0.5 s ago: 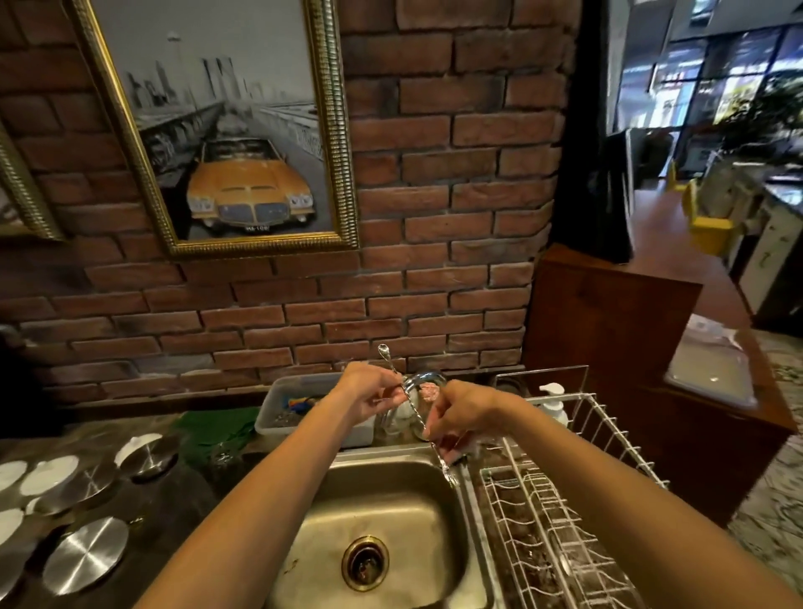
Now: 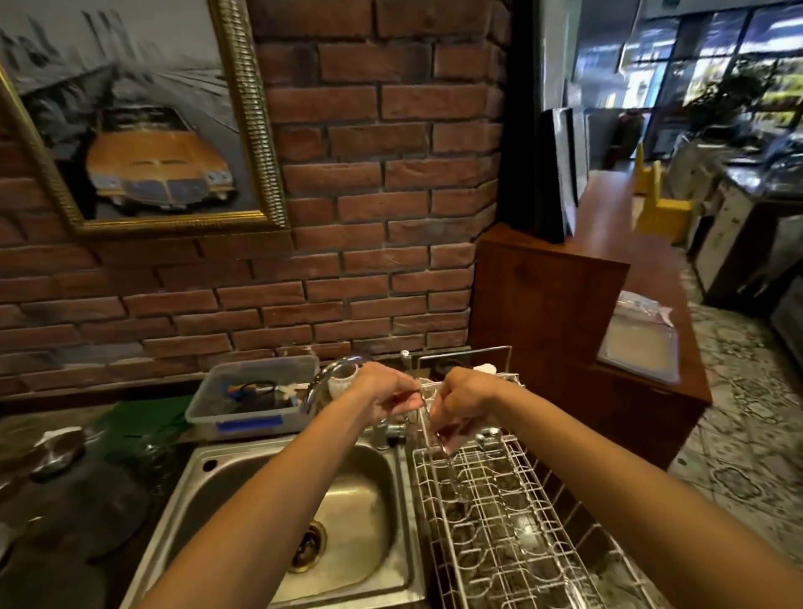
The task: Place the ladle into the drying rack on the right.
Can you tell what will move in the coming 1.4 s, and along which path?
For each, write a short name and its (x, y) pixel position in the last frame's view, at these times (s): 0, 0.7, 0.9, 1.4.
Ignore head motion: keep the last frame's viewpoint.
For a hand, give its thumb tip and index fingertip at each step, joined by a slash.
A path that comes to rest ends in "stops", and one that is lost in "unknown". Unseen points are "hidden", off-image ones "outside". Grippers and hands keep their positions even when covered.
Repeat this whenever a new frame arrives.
long twisted metal bar spoon: (427, 414) (489, 474) (495, 487) (486, 512)
left hand: (417, 392)/(419, 390) (474, 443)/(473, 435) (476, 442)/(481, 442) (473, 450)/(471, 448)
right hand: (430, 430)/(432, 420) (492, 495)/(491, 472) (498, 503)/(498, 479) (492, 515)/(482, 493)

